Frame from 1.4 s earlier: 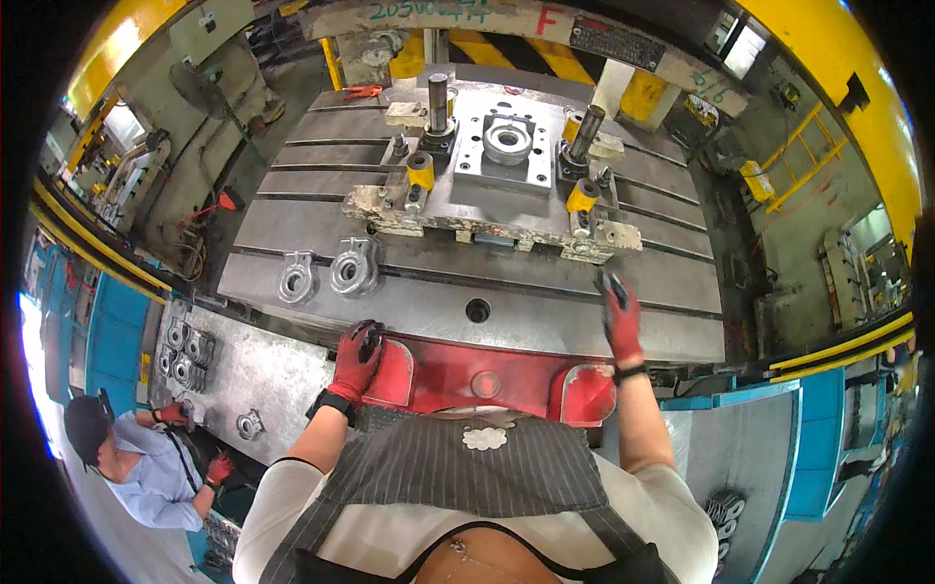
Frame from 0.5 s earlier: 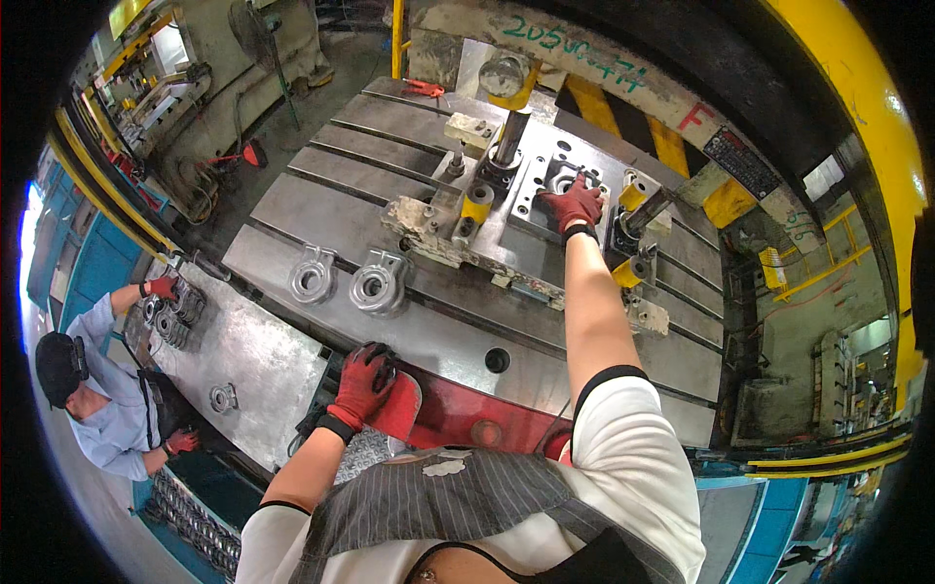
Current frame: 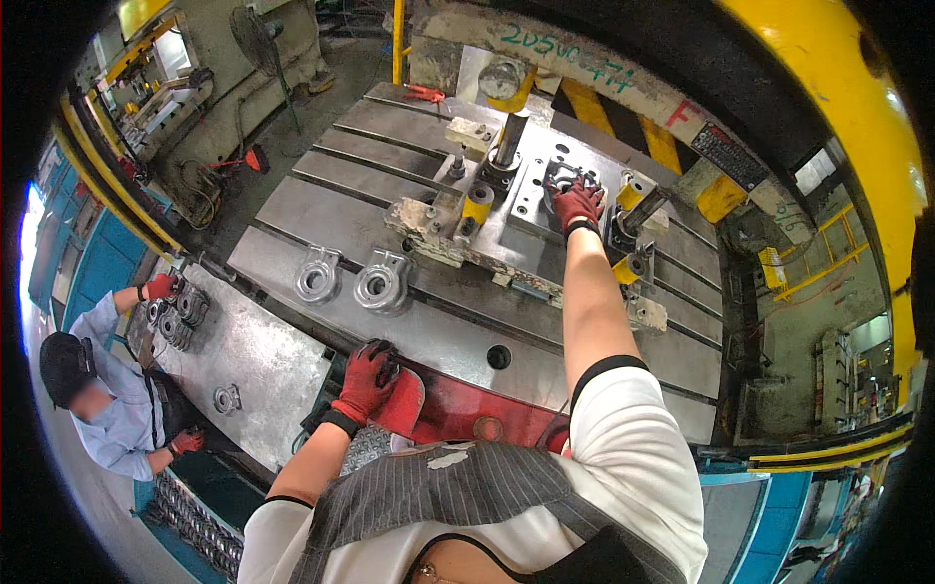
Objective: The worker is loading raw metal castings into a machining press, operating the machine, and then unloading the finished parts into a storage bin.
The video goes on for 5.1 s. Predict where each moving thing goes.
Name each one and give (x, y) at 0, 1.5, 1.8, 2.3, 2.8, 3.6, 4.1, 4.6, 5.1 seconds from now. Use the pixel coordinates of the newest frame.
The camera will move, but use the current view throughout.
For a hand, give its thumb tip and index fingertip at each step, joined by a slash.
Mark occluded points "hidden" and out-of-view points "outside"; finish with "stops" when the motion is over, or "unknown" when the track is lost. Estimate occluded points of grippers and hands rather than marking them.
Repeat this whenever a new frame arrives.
silver ring-shaped metal casting: (565, 185) hidden (580, 212) (580, 212) (568, 190) (411, 263) (322, 265) (333, 250) (333, 250)
left hand: (396, 375)/(389, 349) (358, 397)/(362, 388) (356, 383)/(362, 377) (506, 199)/(493, 173) (581, 219)/(561, 169) (373, 243)/(423, 228) (337, 288)/(317, 244) (331, 266)/(318, 241) (429, 311)/(434, 289)
right hand: (548, 185)/(582, 175) (577, 456)/(574, 445) (591, 455)/(596, 442) (507, 370)/(539, 345) (505, 371)/(535, 345) (513, 368)/(542, 338) (529, 379)/(551, 352) (536, 533)/(543, 535) (509, 565)/(507, 565)

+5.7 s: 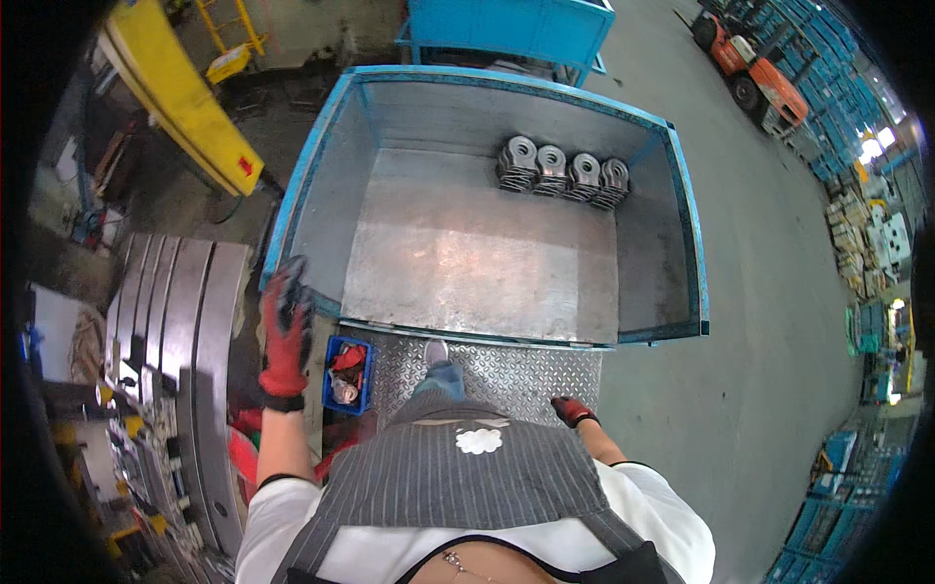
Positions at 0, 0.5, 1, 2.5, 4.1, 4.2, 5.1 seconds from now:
stack of metal castings: (517, 162) (517, 162) (512, 165) (411, 323) (210, 399) (209, 398) (205, 425)
left hand: (303, 306)/(288, 275) (472, 225)/(481, 229) (495, 192)/(505, 189) (365, 320)/(394, 316) (207, 430)/(179, 429) (207, 430)/(179, 430) (283, 560)/(259, 558)
right hand: (551, 400)/(555, 401) (563, 279)/(560, 280) (522, 148)/(530, 137) (441, 297)/(427, 296) (236, 355)/(194, 332) (238, 353)/(194, 333) (135, 359)/(135, 364)

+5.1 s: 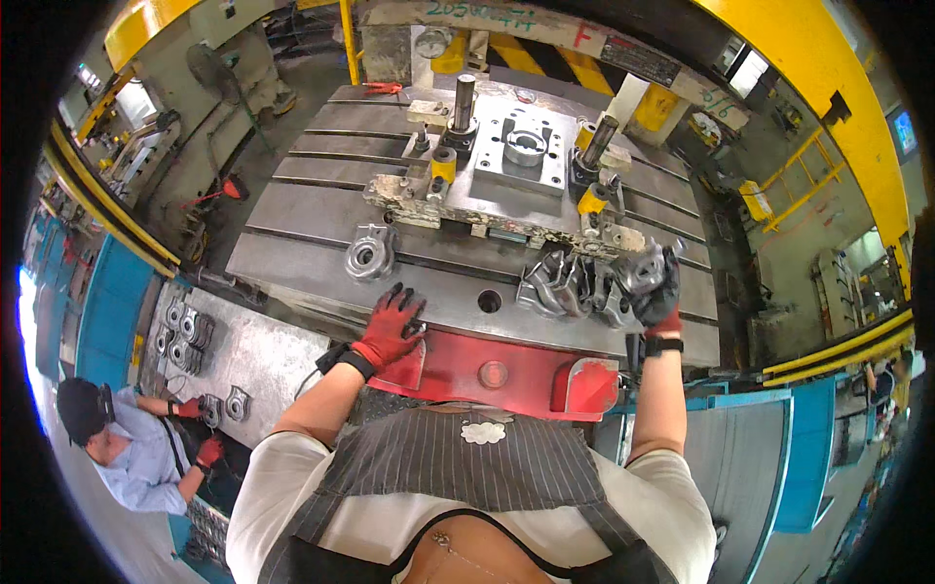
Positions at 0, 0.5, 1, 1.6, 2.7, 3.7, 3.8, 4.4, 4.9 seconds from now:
silver ring-shaped metal casting: (643, 269) (568, 165) (527, 143) (527, 140) (527, 140) (527, 140) (527, 140) (529, 130) (364, 178)
left hand: (420, 334)/(420, 303) (431, 340)/(429, 306) (429, 343)/(427, 309) (426, 335)/(427, 301) (377, 361)/(377, 358) (464, 175)/(464, 163) (525, 162)/(511, 141) (544, 150)/(520, 113) (373, 205)/(349, 164)
right hand: (664, 260)/(652, 251) (568, 143)/(563, 140) (517, 152)/(549, 127) (535, 164)/(552, 139) (596, 393)/(593, 389) (582, 366)/(602, 344) (573, 368)/(597, 341) (572, 368)/(597, 343) (579, 365)/(600, 340)

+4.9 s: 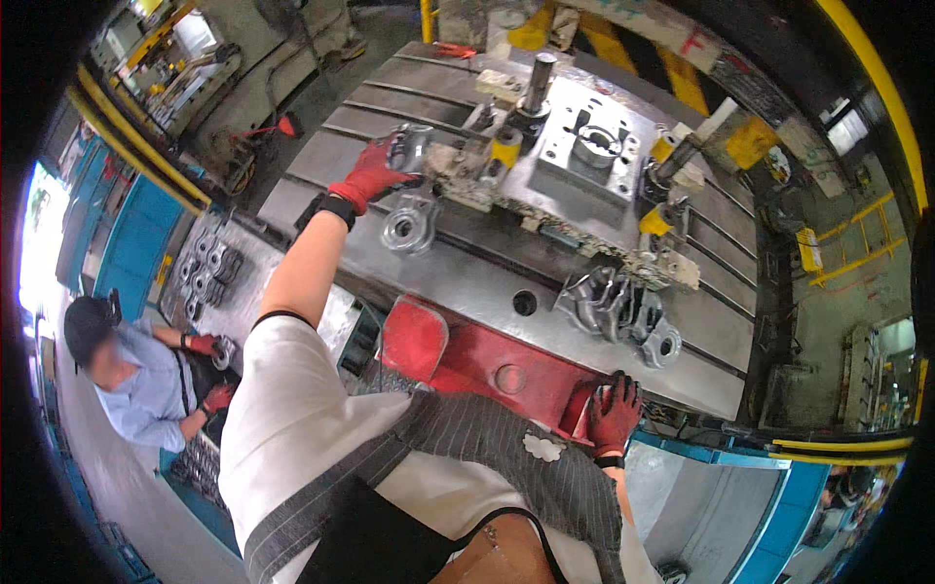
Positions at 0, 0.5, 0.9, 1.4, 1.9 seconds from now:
silver ring-shaped metal casting: (409, 149) (353, 212) (348, 222) stops
silver ring-shaped metal casting: (662, 345) (662, 345) (661, 340) (662, 249) (602, 132)
left hand: (415, 179)/(396, 130) (361, 229)/(348, 189) (454, 311)/(460, 264) (462, 314)/(466, 270) (463, 314)/(466, 270)
right hand: (596, 395)/(625, 375) (597, 396)/(625, 375) (647, 366)/(666, 342) (655, 289)/(655, 265) (581, 141)/(618, 135)

